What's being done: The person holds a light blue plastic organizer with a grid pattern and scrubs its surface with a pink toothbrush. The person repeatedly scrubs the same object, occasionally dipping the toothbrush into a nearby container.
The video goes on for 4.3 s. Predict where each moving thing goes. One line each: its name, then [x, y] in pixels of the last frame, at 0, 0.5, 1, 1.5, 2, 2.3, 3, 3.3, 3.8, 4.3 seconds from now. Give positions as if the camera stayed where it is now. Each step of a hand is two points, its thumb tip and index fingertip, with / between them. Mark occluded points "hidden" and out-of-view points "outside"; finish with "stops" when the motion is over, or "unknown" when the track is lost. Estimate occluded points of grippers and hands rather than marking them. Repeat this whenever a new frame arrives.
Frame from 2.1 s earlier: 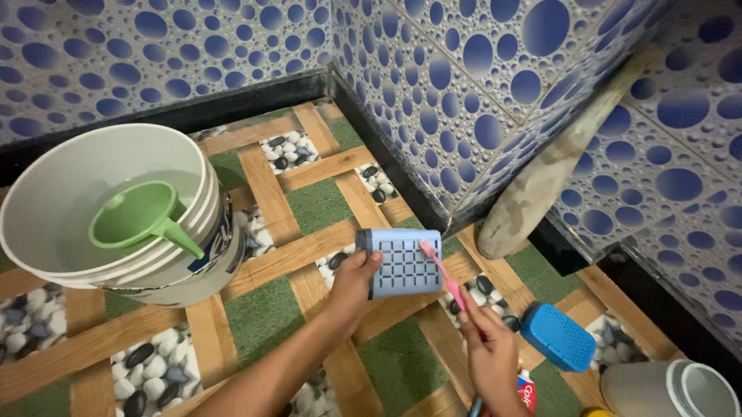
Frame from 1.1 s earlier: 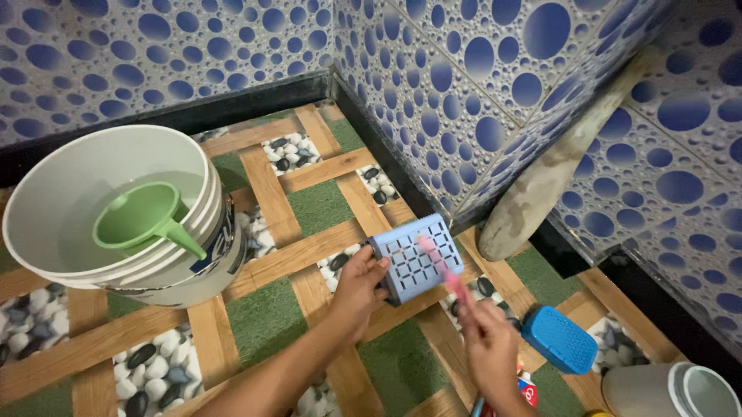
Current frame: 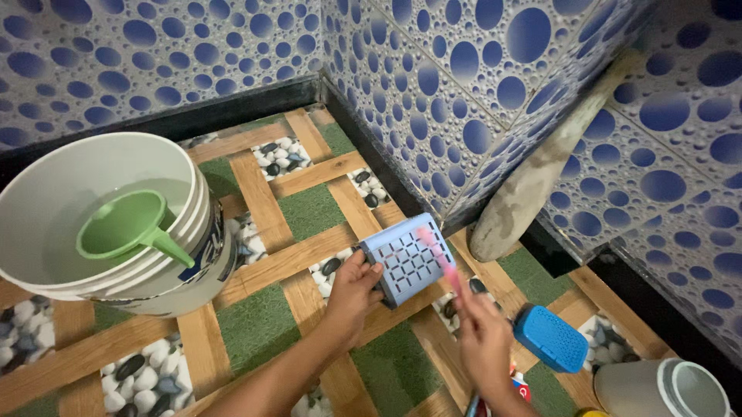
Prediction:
light blue plastic grid organizer: [408, 258] [409, 260] [411, 262] [402, 265] [398, 262] [400, 265] [408, 257] [420, 267] [430, 252] [409, 237]
pink scrubbing toothbrush: [449, 271] [446, 266] [418, 282] [453, 263] [446, 269] [435, 271] [471, 263] [466, 265] [485, 259] [469, 279]
left hand: [379, 265]/[388, 255] [382, 266]/[390, 253] [383, 266]/[390, 251] [385, 272]/[388, 252] [385, 272]/[389, 255] [388, 273]/[392, 258] [387, 268]/[392, 250] [378, 253]/[395, 258] [394, 272]/[401, 270] [395, 265]/[395, 251]
right hand: [459, 312]/[456, 283] [457, 307]/[453, 276] [447, 311]/[436, 283] [463, 302]/[464, 275] [455, 302]/[445, 295] [443, 310]/[439, 289] [475, 295]/[479, 276] [459, 298]/[460, 290] [470, 294]/[471, 287] [482, 309]/[482, 296]

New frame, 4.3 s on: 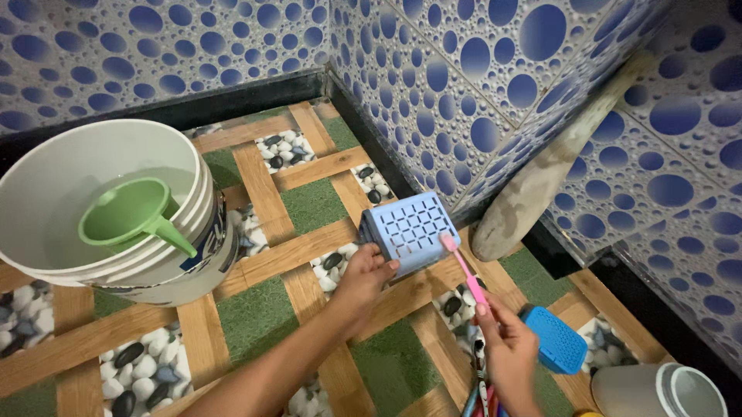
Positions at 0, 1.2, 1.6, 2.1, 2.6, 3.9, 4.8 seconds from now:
light blue plastic grid organizer: [412, 234] [407, 239] [409, 240] [409, 239] [415, 238] [409, 247] [397, 246]
pink scrubbing toothbrush: [470, 278] [466, 273] [460, 269] [425, 282] [419, 283] [451, 268] [445, 275]
left hand: [397, 261]/[397, 248] [396, 271]/[404, 251] [394, 274]/[401, 257] [396, 269]/[401, 254] [391, 274]/[396, 253] [390, 281]/[370, 245] [384, 255]/[394, 257]
right hand: [482, 308]/[482, 295] [477, 304]/[472, 290] [471, 305]/[462, 295] [439, 313]/[438, 295] [436, 311]/[426, 304] [468, 290]/[465, 294] [461, 294]/[445, 283]

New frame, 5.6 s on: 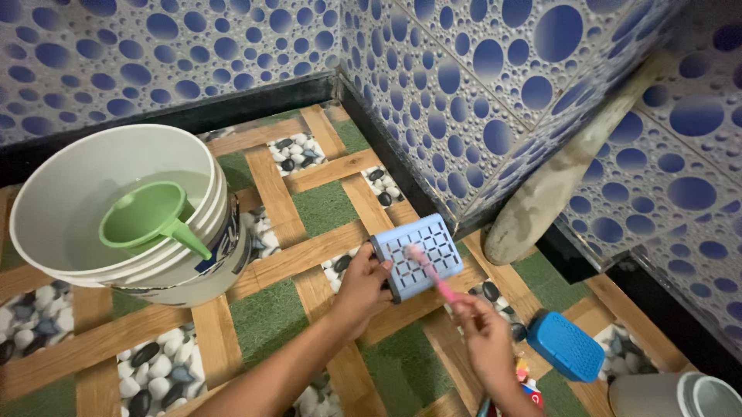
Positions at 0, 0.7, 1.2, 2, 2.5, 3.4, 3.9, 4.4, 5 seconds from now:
light blue plastic grid organizer: [416, 257] [412, 259] [411, 260] [403, 252] [401, 247] [401, 250] [410, 260] [410, 264] [414, 266]
pink scrubbing toothbrush: [439, 283] [443, 285] [449, 285] [433, 317] [447, 307] [466, 281] [438, 286] [441, 297] [440, 283]
left hand: [388, 260]/[394, 252] [390, 264]/[389, 246] [383, 266]/[386, 245] [375, 260]/[376, 240] [371, 256]/[375, 237] [377, 259]/[377, 240] [384, 264]/[386, 242] [383, 271]/[385, 248] [390, 277]/[391, 253]
right hand: [456, 309]/[449, 301] [463, 309]/[457, 306] [463, 317]/[456, 323] [454, 338]/[450, 315] [460, 330]/[456, 313] [478, 312]/[480, 295] [456, 310]/[450, 299] [459, 312]/[454, 299] [456, 308]/[455, 292]

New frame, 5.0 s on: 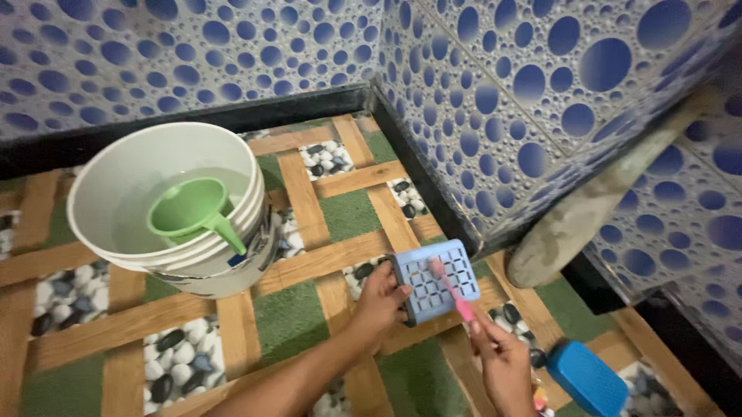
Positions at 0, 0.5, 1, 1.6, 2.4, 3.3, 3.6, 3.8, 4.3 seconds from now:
light blue plastic grid organizer: [435, 280] [440, 283] [435, 282] [430, 274] [432, 274] [431, 263] [429, 262] [423, 258] [452, 273]
pink scrubbing toothbrush: [458, 300] [442, 307] [437, 311] [449, 334] [446, 297] [462, 294] [438, 300] [468, 288] [520, 280]
left hand: [410, 288]/[412, 265] [416, 290]/[422, 262] [392, 268]/[410, 268] [390, 259]/[408, 262] [414, 275]/[420, 260] [414, 282]/[419, 262] [413, 287]/[417, 261] [411, 285]/[416, 273] [429, 294]/[436, 280]
right hand: [473, 327]/[473, 310] [461, 335]/[456, 314] [457, 339]/[453, 321] [468, 350]/[459, 332] [464, 324]/[463, 305] [473, 323]/[475, 302] [454, 331]/[454, 311] [479, 321]/[480, 304] [518, 307]/[504, 302]

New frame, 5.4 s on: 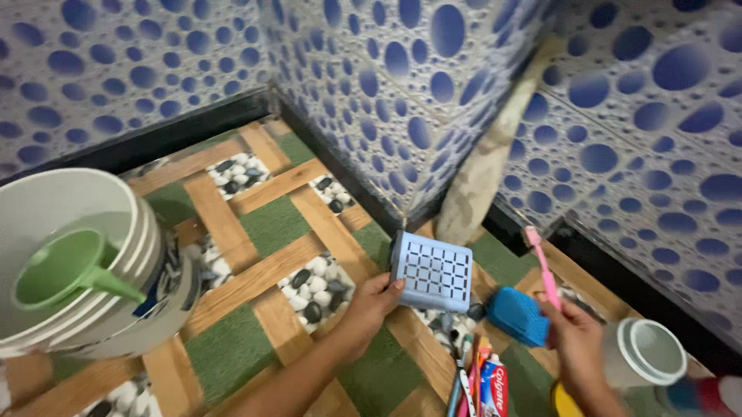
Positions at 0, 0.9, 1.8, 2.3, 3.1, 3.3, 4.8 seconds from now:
light blue plastic grid organizer: [431, 272] [466, 292] [459, 290] [423, 268] [367, 262] [361, 254] [362, 257]
pink scrubbing toothbrush: [546, 273] [681, 375] [635, 358] [691, 346] [420, 274] [413, 281] [409, 299]
left hand: [400, 282]/[413, 289] [435, 299]/[445, 304] [429, 298]/[439, 304] [401, 293]/[406, 294] [358, 290]/[363, 280] [356, 288]/[360, 279] [352, 282]/[365, 278]
right hand: [547, 304]/[538, 301] [689, 389]/[704, 388] [635, 351]/[646, 365] outside/[738, 374] [455, 293]/[449, 287] [445, 307]/[441, 292] [437, 319]/[432, 312]

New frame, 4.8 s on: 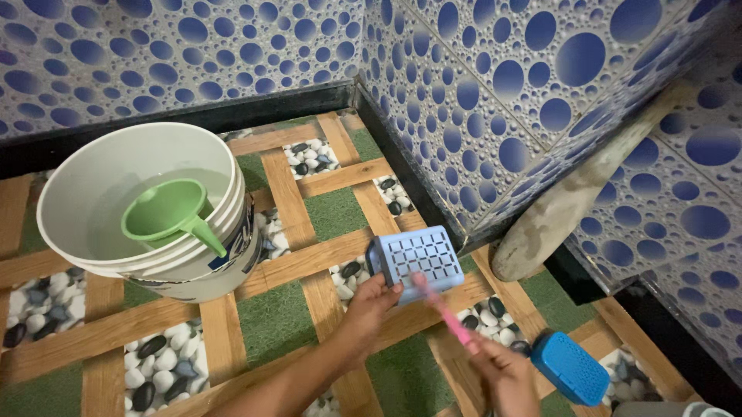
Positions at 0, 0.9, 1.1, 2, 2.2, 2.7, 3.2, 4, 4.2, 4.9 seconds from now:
pink scrubbing toothbrush: [448, 316] [462, 308] [439, 319] [444, 313] [438, 315] [449, 302] [464, 289] [443, 293] [470, 280] [455, 302]
left hand: [400, 285]/[414, 285] [406, 293]/[415, 283] [407, 290]/[415, 285] [407, 293]/[416, 285] [410, 298]/[420, 278] [408, 293]/[418, 281] [413, 295]/[423, 285] [411, 294]/[422, 290] [409, 293]/[419, 286] [402, 285]/[410, 275]
right hand: [474, 344]/[469, 336] [482, 339]/[471, 329] [462, 349]/[452, 337] [467, 341]/[457, 333] [462, 346]/[451, 331] [466, 327]/[457, 315] [476, 323]/[463, 318] [458, 325]/[450, 318] [474, 321]/[465, 315] [469, 339]/[463, 332]

